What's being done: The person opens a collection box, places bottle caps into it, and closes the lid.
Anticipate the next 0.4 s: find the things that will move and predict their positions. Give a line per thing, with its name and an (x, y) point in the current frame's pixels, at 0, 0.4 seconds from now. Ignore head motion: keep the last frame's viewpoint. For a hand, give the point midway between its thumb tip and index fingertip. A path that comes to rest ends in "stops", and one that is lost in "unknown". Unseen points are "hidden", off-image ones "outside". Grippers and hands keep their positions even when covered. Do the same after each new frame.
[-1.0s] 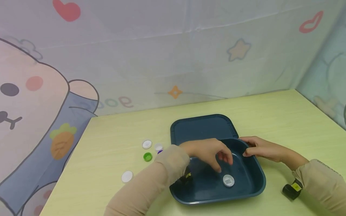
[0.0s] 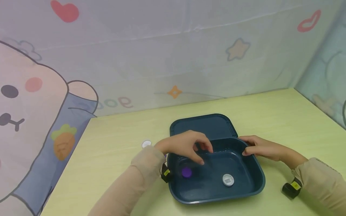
left hand: (204, 155) (189, 155)

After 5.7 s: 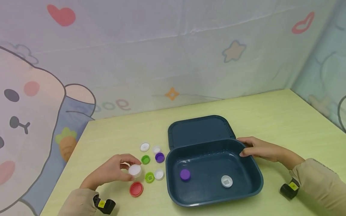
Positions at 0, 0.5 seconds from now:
large white bottle cap: (135, 170) (144, 163)
left hand: (139, 167) (148, 161)

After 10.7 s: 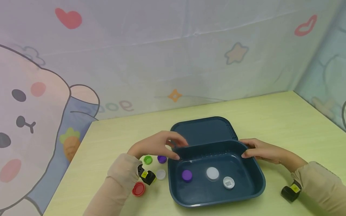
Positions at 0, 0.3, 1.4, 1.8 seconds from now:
left hand: (182, 149) (176, 151) (157, 152) (155, 153)

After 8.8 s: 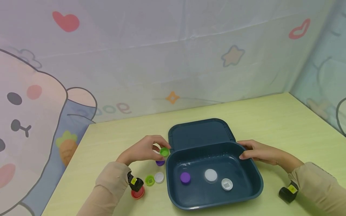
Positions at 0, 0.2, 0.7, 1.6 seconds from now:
green bottle cap: (165, 152) (166, 152) (170, 152) (180, 151)
left hand: (167, 151) (169, 151) (172, 151) (181, 151)

